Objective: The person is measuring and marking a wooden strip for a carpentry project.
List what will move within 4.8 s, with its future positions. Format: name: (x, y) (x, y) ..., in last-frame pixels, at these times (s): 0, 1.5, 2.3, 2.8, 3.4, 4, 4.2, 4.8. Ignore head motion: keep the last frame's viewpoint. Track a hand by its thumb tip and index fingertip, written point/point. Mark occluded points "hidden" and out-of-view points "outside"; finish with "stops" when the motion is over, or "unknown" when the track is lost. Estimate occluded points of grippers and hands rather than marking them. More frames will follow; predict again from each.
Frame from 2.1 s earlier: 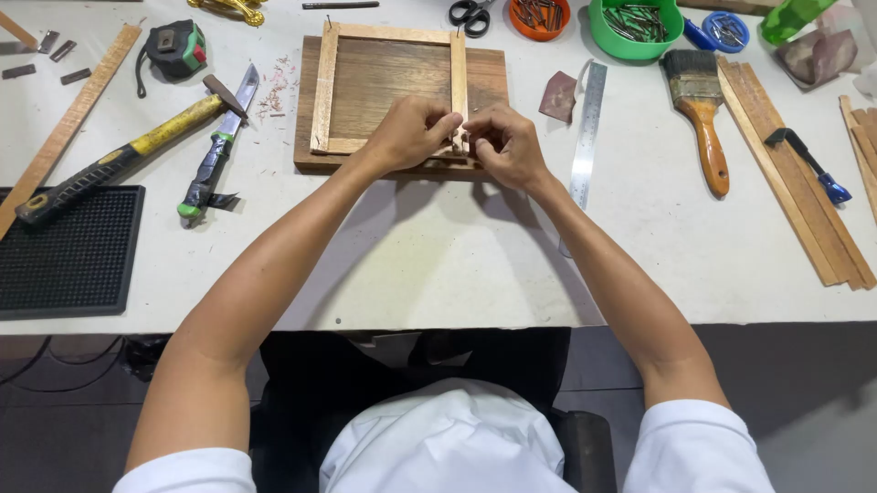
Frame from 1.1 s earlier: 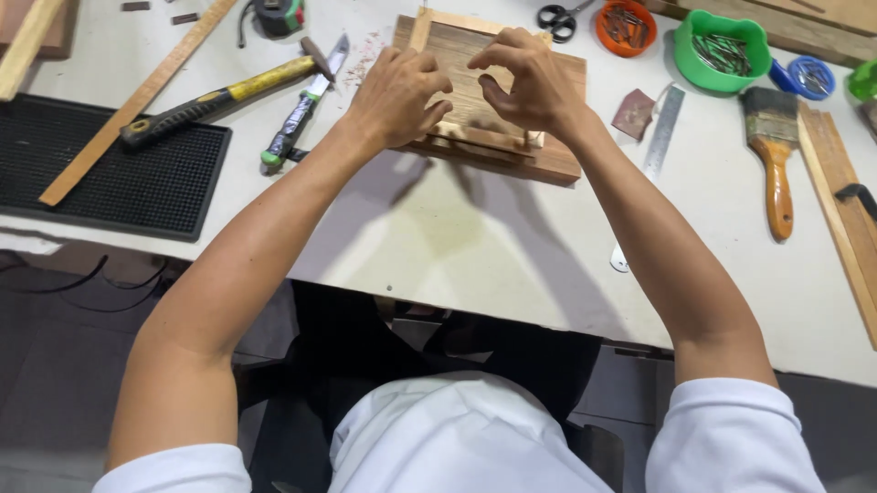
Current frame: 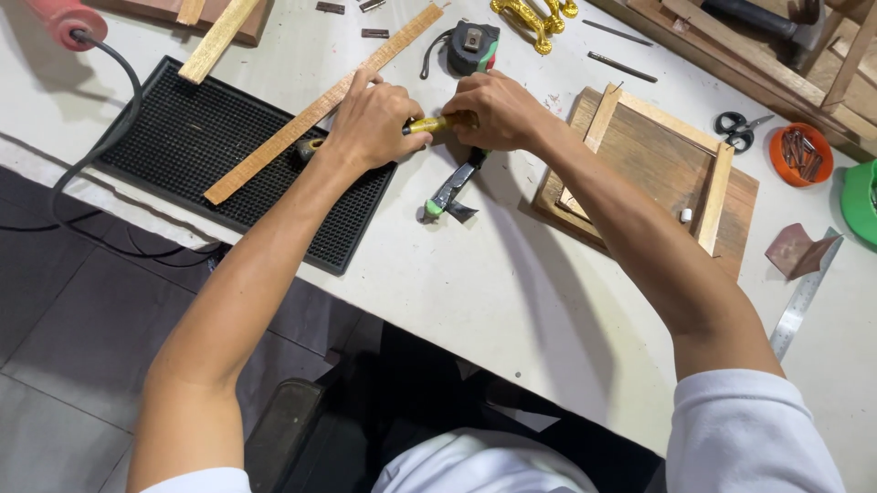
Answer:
yellow and black handled hammer: (397, 133) (640, 183) (588, 185) (587, 194) (630, 213) (594, 220) (595, 215) (598, 194)
square wooden frame: (648, 170) (648, 170) (627, 177) (629, 179) (633, 187) (633, 181) (635, 178) (640, 157)
left hand: (428, 142)/(416, 123) (673, 208)/(663, 190) (640, 208)/(628, 197) (637, 215)/(614, 208) (676, 232)/(701, 219) (625, 254)/(606, 239) (627, 244)/(612, 230) (634, 225)/(616, 208)
right hand: (461, 124)/(447, 114) (758, 225)/(764, 212) (701, 260)/(678, 248) (690, 269)/(680, 252) (690, 283)/(689, 255) (678, 277)/(692, 261) (683, 271)/(692, 253) (688, 250)/(701, 230)

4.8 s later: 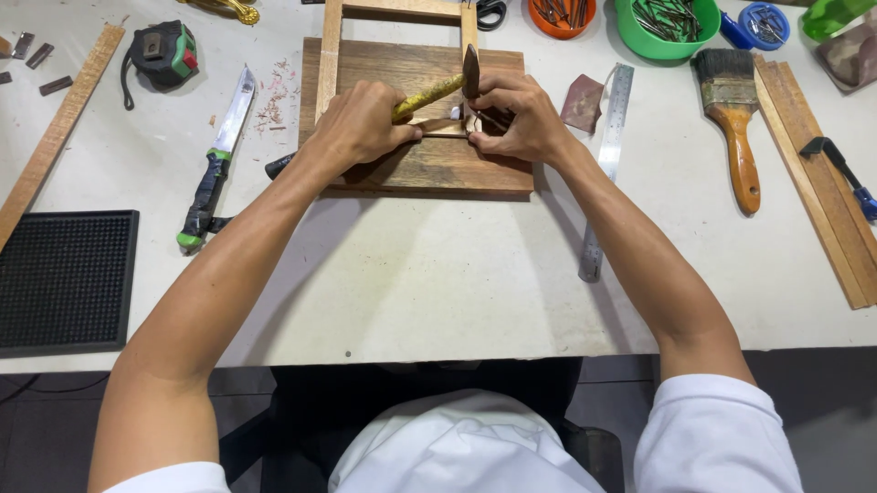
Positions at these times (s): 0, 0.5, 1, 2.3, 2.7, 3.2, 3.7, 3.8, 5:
yellow and black handled hammer: (377, 120) (389, 92) (375, 135) (377, 133) (394, 112) (390, 144) (384, 139) (388, 132) (393, 129)
left hand: (416, 136)/(395, 127) (434, 87)/(436, 60) (418, 130)/(415, 118) (421, 125)/(411, 129) (432, 103)/(428, 85) (424, 136)/(413, 131) (422, 130)/(415, 123) (427, 123)/(419, 111) (429, 112)/(420, 102)

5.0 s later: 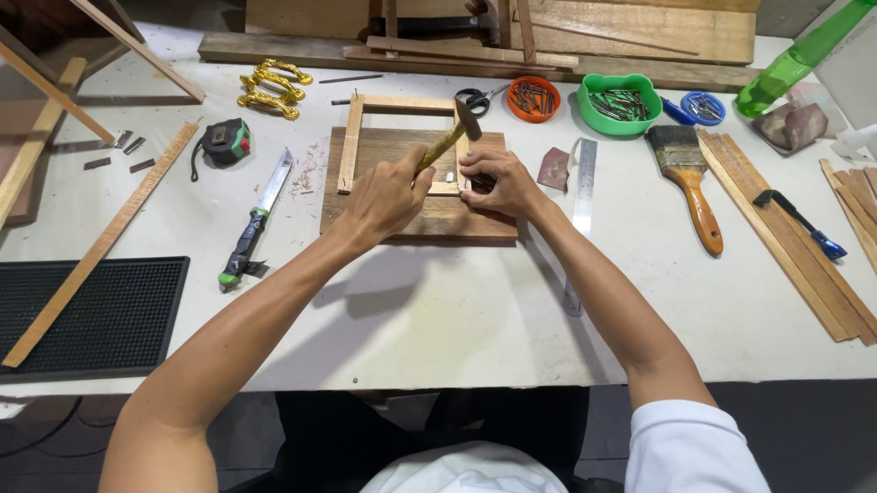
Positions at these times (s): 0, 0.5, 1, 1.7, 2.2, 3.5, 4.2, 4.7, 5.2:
yellow and black handled hammer: (401, 185) (398, 208) (390, 199) (288, 206) (213, 201) (228, 193) (203, 193) stops
left hand: (428, 170)/(422, 165) (428, 194)/(419, 197) (423, 187)/(411, 191) (304, 196)/(291, 194) (207, 173)/(197, 169) (265, 157)/(249, 139) (431, 200)/(422, 177) (439, 207)/(427, 193) (439, 201)/(429, 187)
right hand: (464, 195)/(463, 172) (460, 191)/(460, 172) (462, 195)/(462, 172) (344, 162)/(337, 145) (249, 140)/(249, 136) (307, 133)/(301, 112) (460, 192)/(451, 170) (451, 205)/(445, 181) (453, 199)/(451, 176)

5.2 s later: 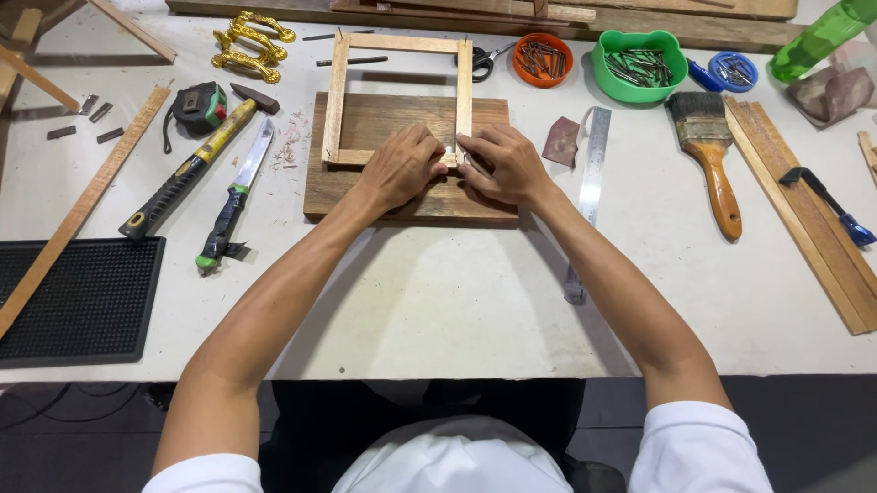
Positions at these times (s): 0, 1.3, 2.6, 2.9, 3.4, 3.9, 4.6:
square wooden frame: (399, 103) (395, 99) (491, 81) (553, 73) (606, 13) outside outside
left hand: (448, 168)/(436, 153) (421, 176)/(415, 164) (453, 166)/(445, 157) (496, 143)/(500, 138) (548, 87)/(550, 86) (585, 3)/outside (584, 24)/(590, 17)
right hand: (463, 167)/(461, 141) (461, 155)/(462, 154) (557, 155)/(557, 135) (615, 148)/(619, 121) (663, 93)/(665, 70) (694, 11)/outside (680, 24)/(688, 10)

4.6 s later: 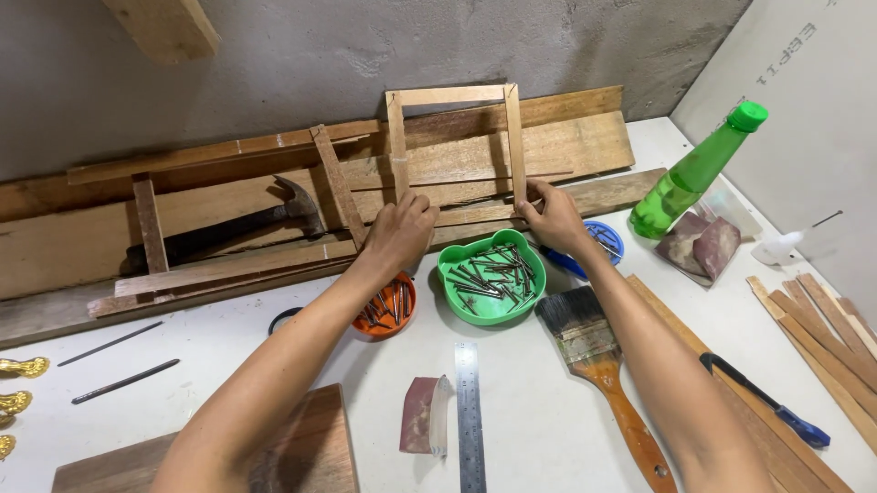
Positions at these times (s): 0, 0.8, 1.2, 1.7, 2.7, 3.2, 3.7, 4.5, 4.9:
long thin wooden strip: (826, 377) (826, 377) (826, 377) (826, 377) (826, 377) (857, 356) (853, 356) outside (758, 405)
left hand: (426, 221)/(430, 211) (401, 290)/(399, 279) (401, 377)/(378, 385) (534, 477)/(522, 465) (808, 414)/(816, 387) (835, 341)/(836, 335) (839, 344)/(839, 332) outside (707, 397)/(710, 377)
right hand: (520, 202)/(522, 183) (523, 268)/(536, 270) (515, 382)/(519, 376) outside/(638, 486) outside outside outside outside (790, 435)/(806, 411)

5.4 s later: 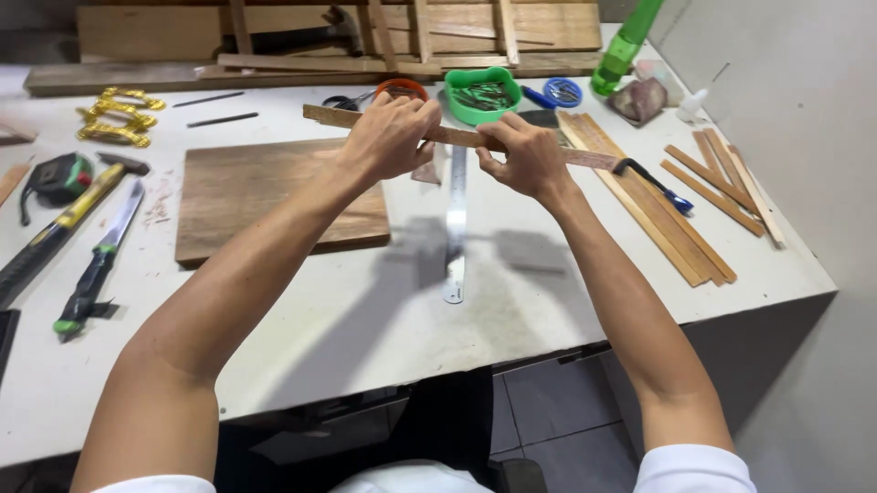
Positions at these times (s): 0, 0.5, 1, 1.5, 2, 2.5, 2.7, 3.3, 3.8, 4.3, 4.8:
long thin wooden strip: (459, 137) (276, 157) (220, 180) (240, 186) (270, 163) (275, 158) (274, 158) (275, 163) (274, 168) (264, 171) (259, 174)
left hand: (428, 147)/(427, 127) (261, 172)/(248, 149) (217, 197)/(207, 190) (239, 202)/(221, 184) (267, 171)/(258, 163) (263, 169)/(259, 162) (262, 169)/(257, 164) (265, 172)/(263, 169) (274, 180)/(262, 174) (258, 198)/(243, 182) (105, 249)/(72, 212)
right hand: (479, 149)/(481, 133) (317, 158)/(314, 141) (252, 164)/(257, 161) (294, 180)/(278, 172) (333, 165)/(322, 154) (335, 165)/(331, 158) (332, 167)/(330, 160) (332, 168)/(329, 163) (324, 171)/(328, 168) (313, 183)/(316, 165) (177, 211)/(151, 185)

